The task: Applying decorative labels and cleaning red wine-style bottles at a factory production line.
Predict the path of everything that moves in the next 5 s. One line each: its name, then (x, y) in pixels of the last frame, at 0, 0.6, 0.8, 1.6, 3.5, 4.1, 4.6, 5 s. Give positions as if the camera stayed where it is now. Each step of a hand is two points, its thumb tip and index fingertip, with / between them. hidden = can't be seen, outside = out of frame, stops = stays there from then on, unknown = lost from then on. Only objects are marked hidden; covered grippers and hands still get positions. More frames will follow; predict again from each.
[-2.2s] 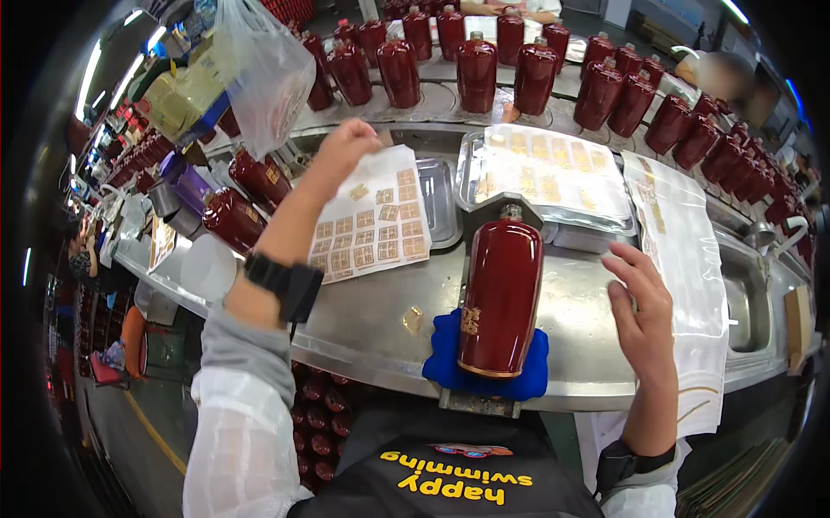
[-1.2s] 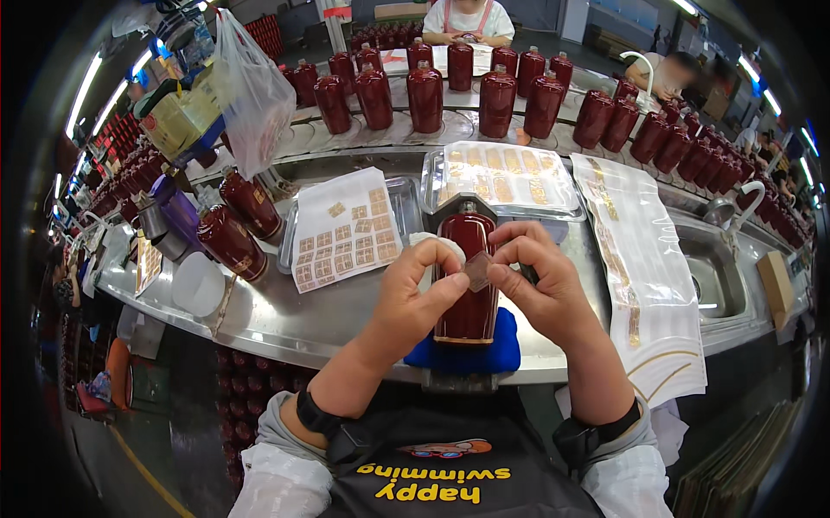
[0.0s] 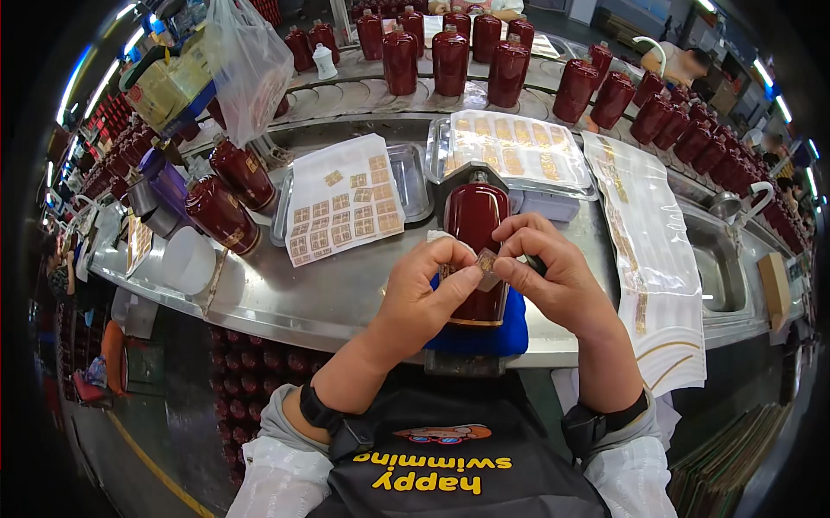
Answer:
square gold decal: (486, 268) (490, 269) (551, 272) hidden hidden hidden hidden hidden
square gold decal: (377, 163) (377, 163) (377, 163) hidden hidden hidden (383, 132) (458, 183)
green squeegee card: (534, 264) (537, 261) hidden hidden hidden hidden hidden (627, 259)
small white wiping cloth: (438, 238) (415, 250) (420, 252) hidden (372, 150) (374, 151) (396, 145) (432, 137)
left hand: (471, 274)/(473, 273) (443, 271)/(454, 279) (435, 266)/(448, 275) (345, 247)/(358, 241) (375, 155)/(368, 139) (380, 161)/(370, 142) (379, 135)/(372, 133) (435, 179)/(433, 176)
right hand: (497, 269)/(506, 263) (503, 265)/(510, 261) (566, 274)/(568, 271) (667, 416)/(664, 420) (748, 338)/(750, 330) (738, 323)/(740, 311) (729, 314)/(729, 300) (606, 256)/(605, 222)

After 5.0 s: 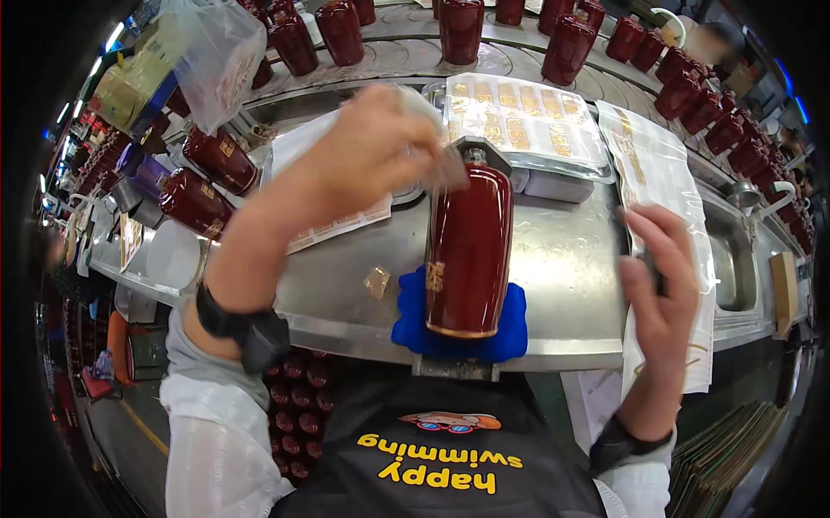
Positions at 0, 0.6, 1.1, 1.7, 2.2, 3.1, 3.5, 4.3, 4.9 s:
square gold decal: (447, 170) (501, 250) (486, 237) (481, 232) (480, 229) (483, 223) (483, 226) (481, 219) (479, 226)
green squeegee card: (651, 271) (557, 256) (541, 243) (535, 229) (532, 235) (505, 301) (506, 303) (504, 298) (553, 241)
small white wiping cloth: (418, 107) (431, 254) (419, 257) hidden hidden hidden hidden hidden hidden
left hand: (422, 160)/(420, 155) (448, 312)/(426, 242) (456, 330)/(426, 256) (467, 215)/(441, 173) (467, 220)/(445, 179) (474, 219)/(445, 173) (474, 224)/(442, 174) (473, 217)/(443, 170) (467, 226)/(440, 174)
right hand: (627, 264)/(630, 223) (520, 248)/(524, 247) (500, 233)/(510, 231) (496, 222)/(509, 217) (494, 227)/(514, 222) (511, 270)/(514, 269) (514, 273)/(515, 270) (513, 268)/(517, 263) (543, 264)/(544, 218)

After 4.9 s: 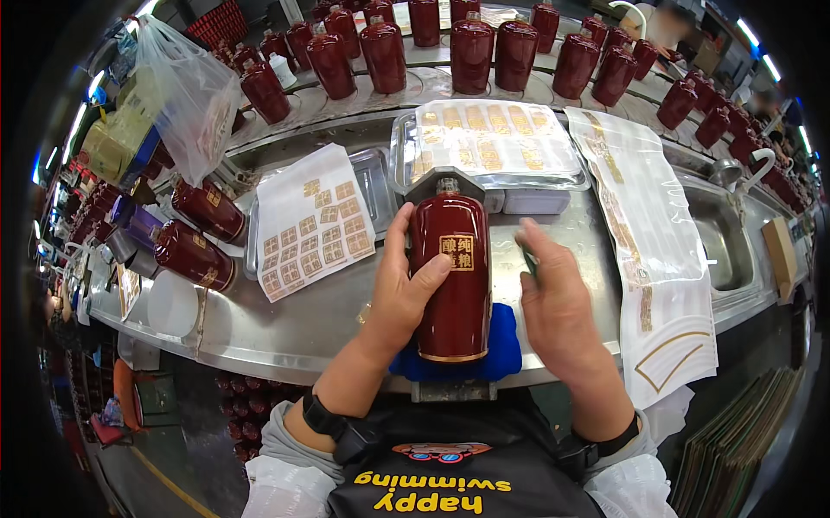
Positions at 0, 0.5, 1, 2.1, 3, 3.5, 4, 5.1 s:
green squeegee card: (528, 256) hidden hidden (525, 270) (489, 320) (491, 320) (489, 213) (464, 213)
left hand: (443, 254)/(415, 207) (445, 254)/(416, 209) (444, 249)/(418, 208) (444, 242)/(419, 206) (443, 241)/(419, 205) (444, 240)/(419, 203) (429, 242)/(418, 208) (421, 267)/(421, 214)
right hand: (522, 280)/(515, 237) (498, 292)/(467, 242) (501, 292)/(470, 242) (519, 284)/(518, 245) (496, 285)/(496, 277) (500, 284)/(498, 273) (491, 227)/(498, 214) (466, 223)/(472, 204)

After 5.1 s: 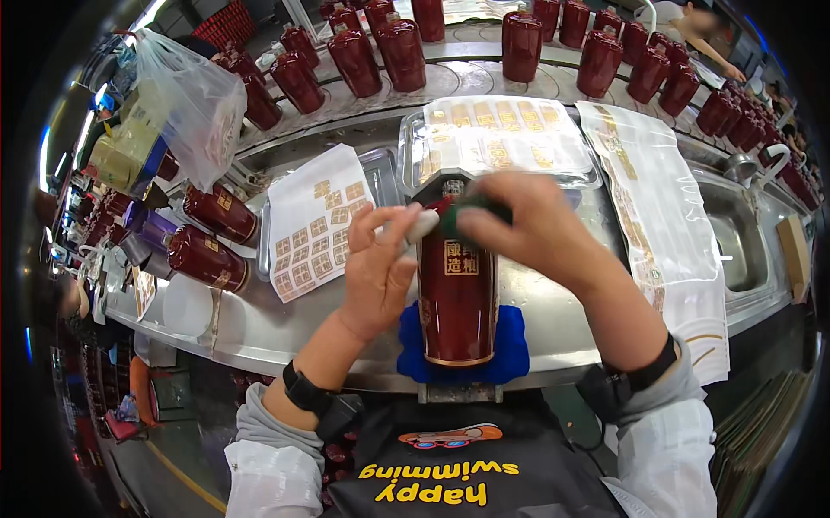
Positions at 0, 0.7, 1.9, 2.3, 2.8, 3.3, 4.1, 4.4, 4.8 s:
red bottle with gold base ring: (458, 281) (460, 291) (195, 308) stops
square gold decal: (460, 258) (468, 269) (197, 299) stops
green squeegee card: (469, 215) (519, 235) hidden hidden (561, 154) (519, 274) hidden hidden hidden
small white wiping cloth: (420, 225) hidden hidden (163, 301) (386, 226) hidden hidden hidden (406, 288)
glossy red bottle: (355, 62) (355, 62) (355, 62) (389, 46) (375, 246) (456, 290) (460, 280) (466, 283) (468, 278)
long gold character decal: hidden hidden hidden hidden hidden (533, 159) (573, 154) (590, 159) (543, 187)
left hand: (426, 270)/(426, 217) (456, 189)/(468, 207) (156, 315)/(143, 307) (189, 317)/(173, 295) (374, 256)/(410, 190) (455, 249)/(472, 240) (443, 296)/(418, 236) (444, 336)/(410, 253) (473, 358)/(427, 277)
right hand: (471, 225)/(477, 205) (514, 227)/(522, 214) (436, 18)/outside (442, 25)/(453, 19) (494, 71)/(488, 84) (502, 212)/(479, 209) (572, 146)/(575, 146) (584, 144)/(600, 148) (561, 178)/(571, 175)

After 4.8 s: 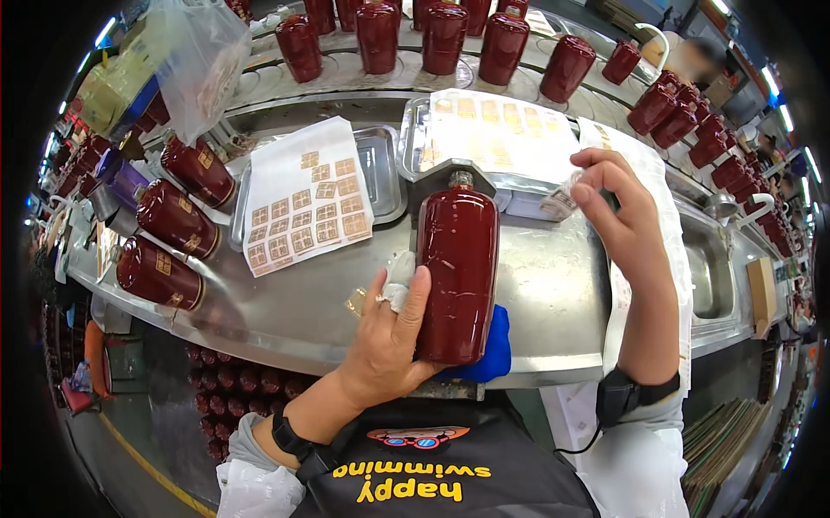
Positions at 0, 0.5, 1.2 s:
small white wiping cloth: (398, 277) (406, 250) hidden
long gold character decal: (562, 197) (461, 256) (466, 244)
left hand: (456, 357)/(426, 269) (436, 275)/(410, 220) (478, 267)/(430, 207)
right hand: (576, 191)/(584, 189) (465, 224)/(474, 215) (481, 224)/(486, 219)

